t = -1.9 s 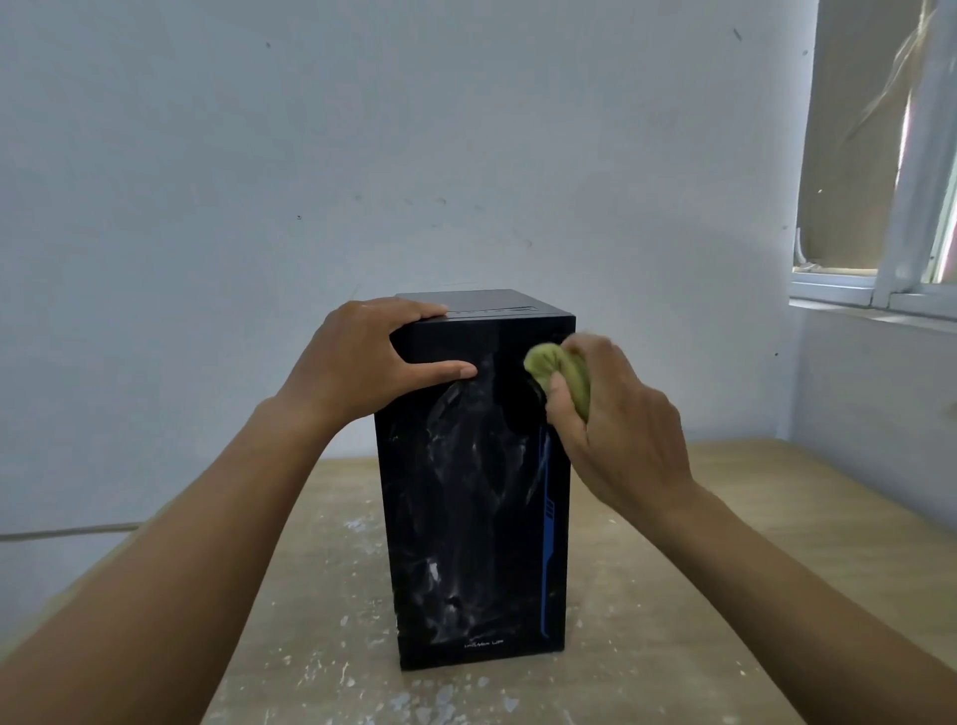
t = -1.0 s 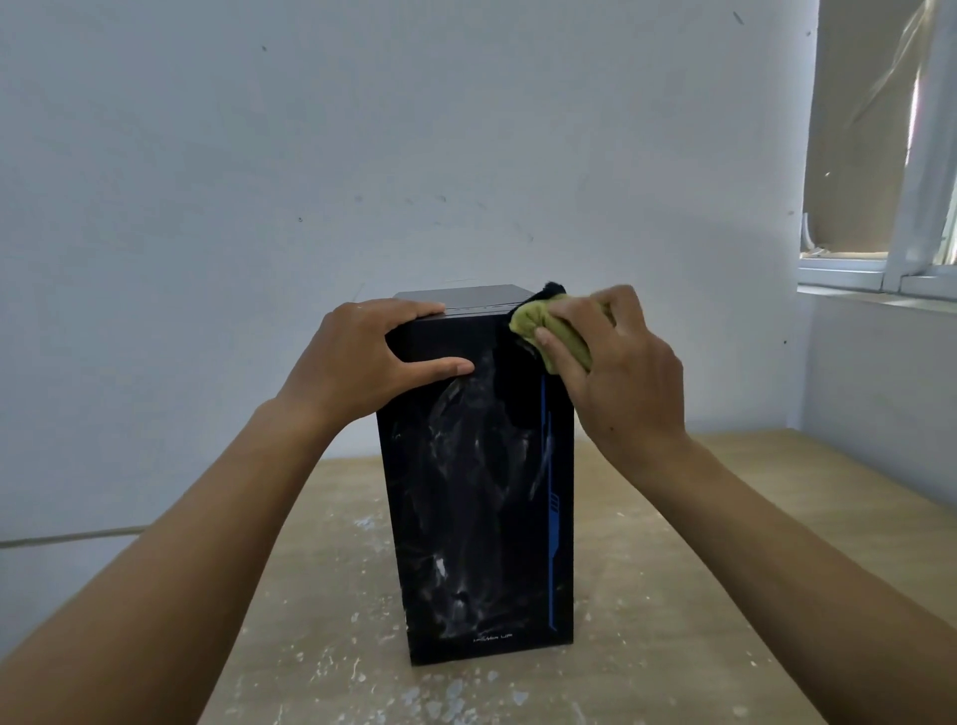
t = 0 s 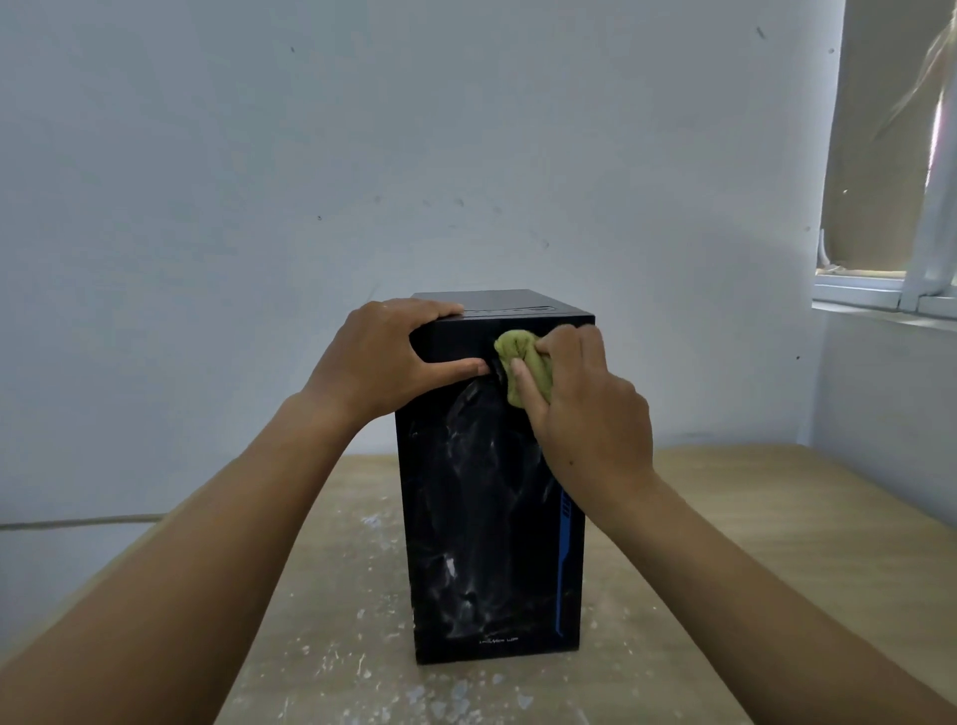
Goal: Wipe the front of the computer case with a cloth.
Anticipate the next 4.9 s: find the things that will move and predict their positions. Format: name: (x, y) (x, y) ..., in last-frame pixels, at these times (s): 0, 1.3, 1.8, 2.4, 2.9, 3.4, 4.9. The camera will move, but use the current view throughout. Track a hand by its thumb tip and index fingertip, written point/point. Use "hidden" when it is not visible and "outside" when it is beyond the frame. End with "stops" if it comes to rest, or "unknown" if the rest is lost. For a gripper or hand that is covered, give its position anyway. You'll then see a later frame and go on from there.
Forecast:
green and black cloth: (523, 365) (520, 336) (529, 381) (524, 397) (515, 395) (491, 338) (434, 368)
left hand: (488, 366)/(462, 311) (490, 381)/(464, 313) (488, 395)/(464, 312) (486, 396)/(462, 311) (481, 396)/(465, 311) (481, 403)/(471, 319) (498, 444)/(405, 370)
right hand: (520, 356)/(548, 360) (514, 334)/(534, 323) (520, 376)/(548, 367) (518, 390)/(544, 386) (504, 393)/(533, 387) (488, 333)/(512, 323) (429, 366)/(452, 351)

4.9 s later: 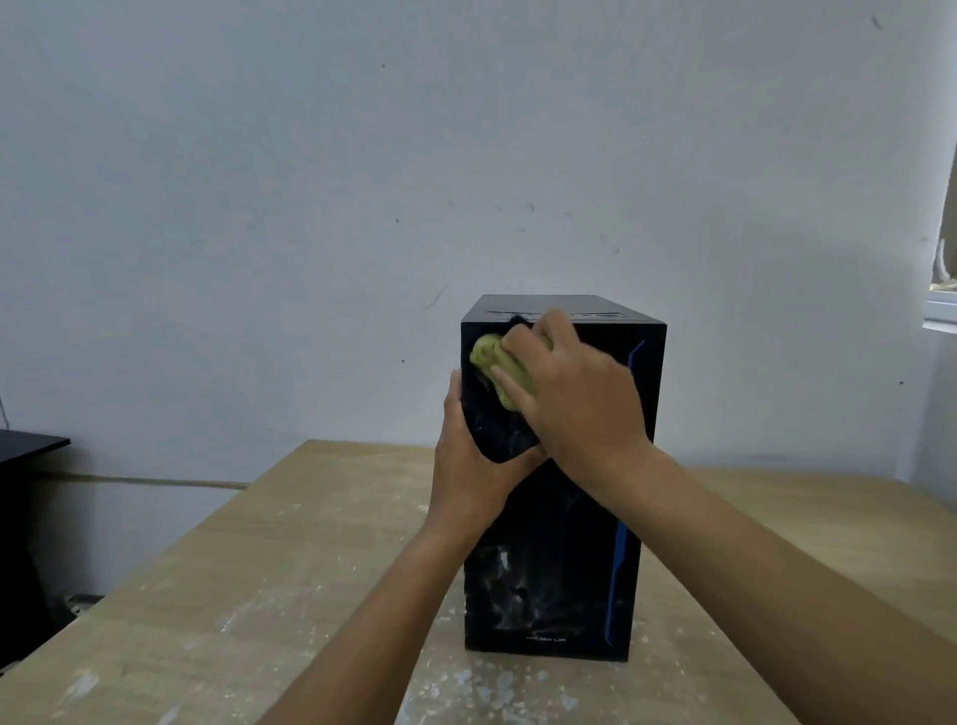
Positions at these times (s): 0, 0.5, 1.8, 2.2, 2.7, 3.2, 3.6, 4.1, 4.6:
green and black cloth: (501, 368) (513, 354) (497, 412) (598, 347) (553, 422) (617, 342) (617, 458) (647, 343) (634, 483)
left hand: (558, 446)/(472, 367) (558, 464)/(475, 384) (544, 469)/(494, 404) (564, 467)/(478, 386) (559, 468)/(489, 391) stops
right hand: (497, 365)/(519, 352) (506, 352)/(529, 335) (493, 409)/(513, 394) (590, 344)/(610, 330) (546, 421)/(560, 411) (610, 341)/(627, 324) (608, 461)/(621, 447) (640, 337)/(656, 322) (625, 486)/(636, 468)

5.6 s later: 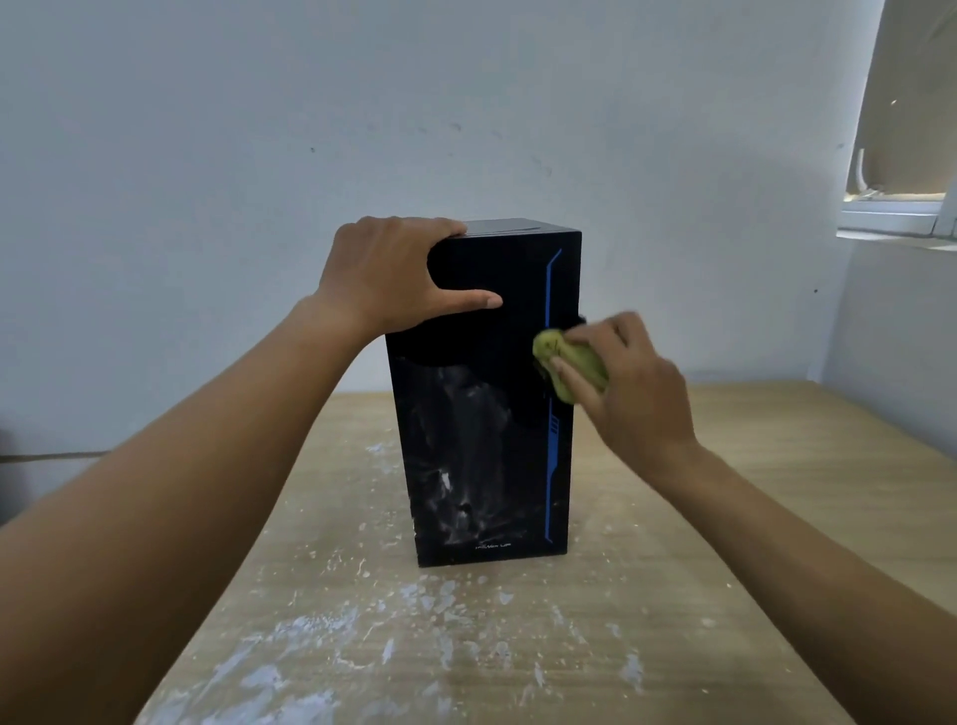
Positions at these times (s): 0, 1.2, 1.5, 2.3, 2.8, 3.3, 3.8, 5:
green and black cloth: (565, 362) (568, 351) (553, 307) (557, 334) (527, 362) (534, 406) (493, 376) (466, 378)
right hand: (553, 362)/(568, 344) (555, 351)/(570, 328) (540, 304)/(554, 285) (545, 331)/(559, 314) (516, 362)/(533, 346) (524, 409)/(538, 388) (483, 378)/(498, 360) (458, 379)/(471, 358)

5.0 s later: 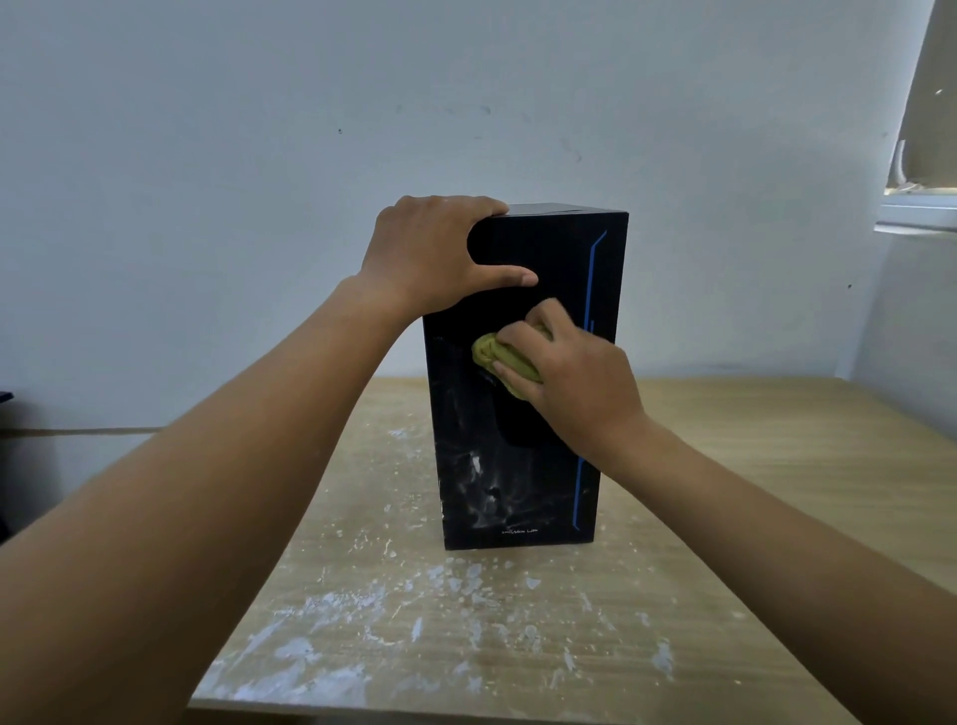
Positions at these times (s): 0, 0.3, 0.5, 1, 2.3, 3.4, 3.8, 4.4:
green and black cloth: (504, 360) (516, 425) (532, 393) (477, 350) (437, 413) (564, 428) (600, 269) (569, 277)
left hand: (539, 275)/(503, 204) (539, 275)/(503, 204) (537, 275)/(502, 204) (536, 274)/(503, 205) (537, 276)/(502, 204) (539, 275)/(503, 204) (539, 277)/(503, 204) (519, 342)/(419, 245)
right hand: (497, 361)/(508, 340) (513, 436)/(522, 415) (524, 399)/(534, 379) (468, 346)/(483, 332) (433, 404)/(450, 393) (557, 441)/(560, 411) (588, 262)/(598, 236) (557, 273)/(567, 244)

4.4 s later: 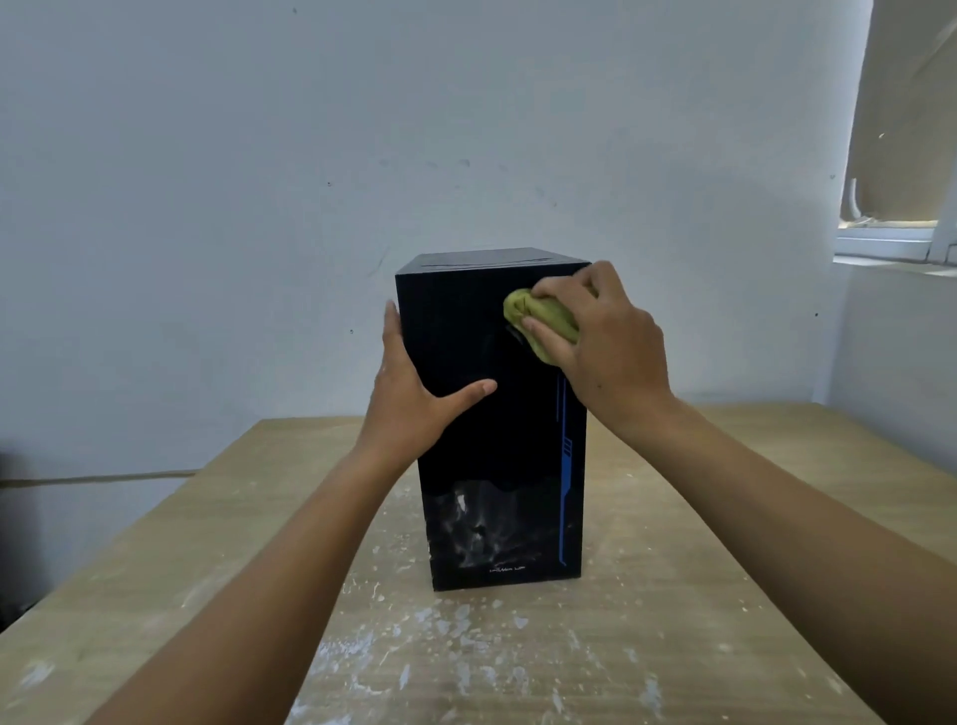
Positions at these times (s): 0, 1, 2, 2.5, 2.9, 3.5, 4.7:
green and black cloth: (538, 321) (505, 306) (559, 344) (550, 468) (564, 393) (563, 535) (567, 523)
left hand: (496, 383)/(399, 294) (494, 399)/(422, 308) (484, 304)/(430, 237) (495, 312)/(456, 269) (508, 318)/(472, 257) stops
right hand: (526, 319)/(535, 292) (496, 310)/(507, 281) (550, 344)/(558, 319) (542, 471)/(545, 455) (553, 395)/(561, 372) (564, 554)/(559, 520) (558, 533)/(563, 504)

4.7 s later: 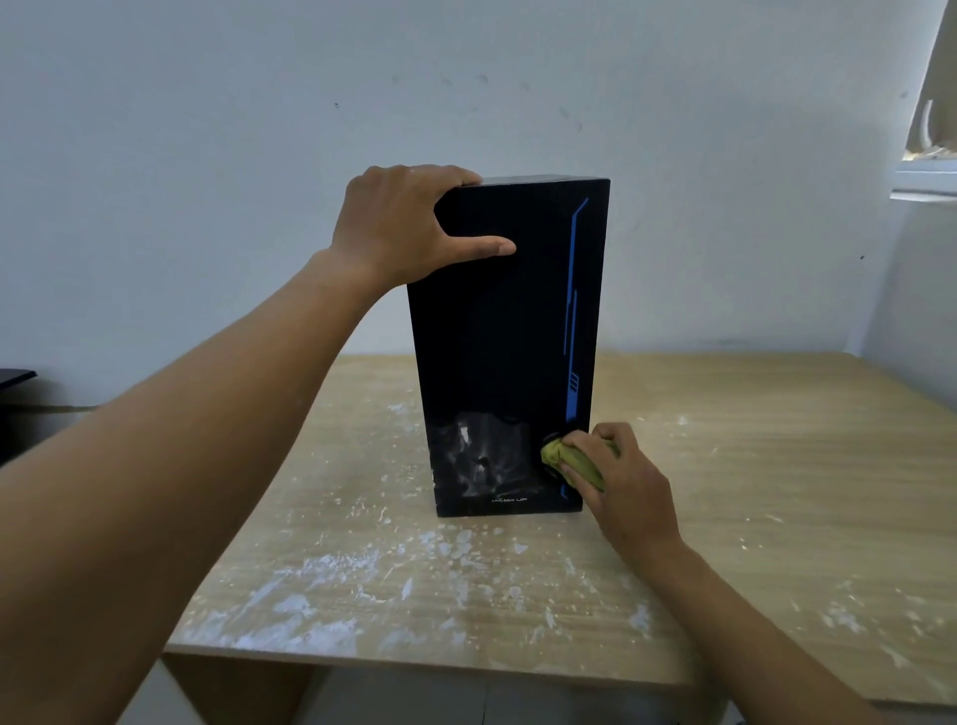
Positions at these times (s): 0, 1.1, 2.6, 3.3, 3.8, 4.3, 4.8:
green and black cloth: (571, 459) (577, 399) (562, 385) (553, 447) (535, 350) (522, 467) (523, 435)
right hand: (562, 468)/(569, 440) (565, 405)/(574, 377) (553, 389)/(562, 363) (543, 449)/(551, 434) (523, 355)/(536, 333) (536, 481)/(521, 454) (520, 441)/(524, 419)

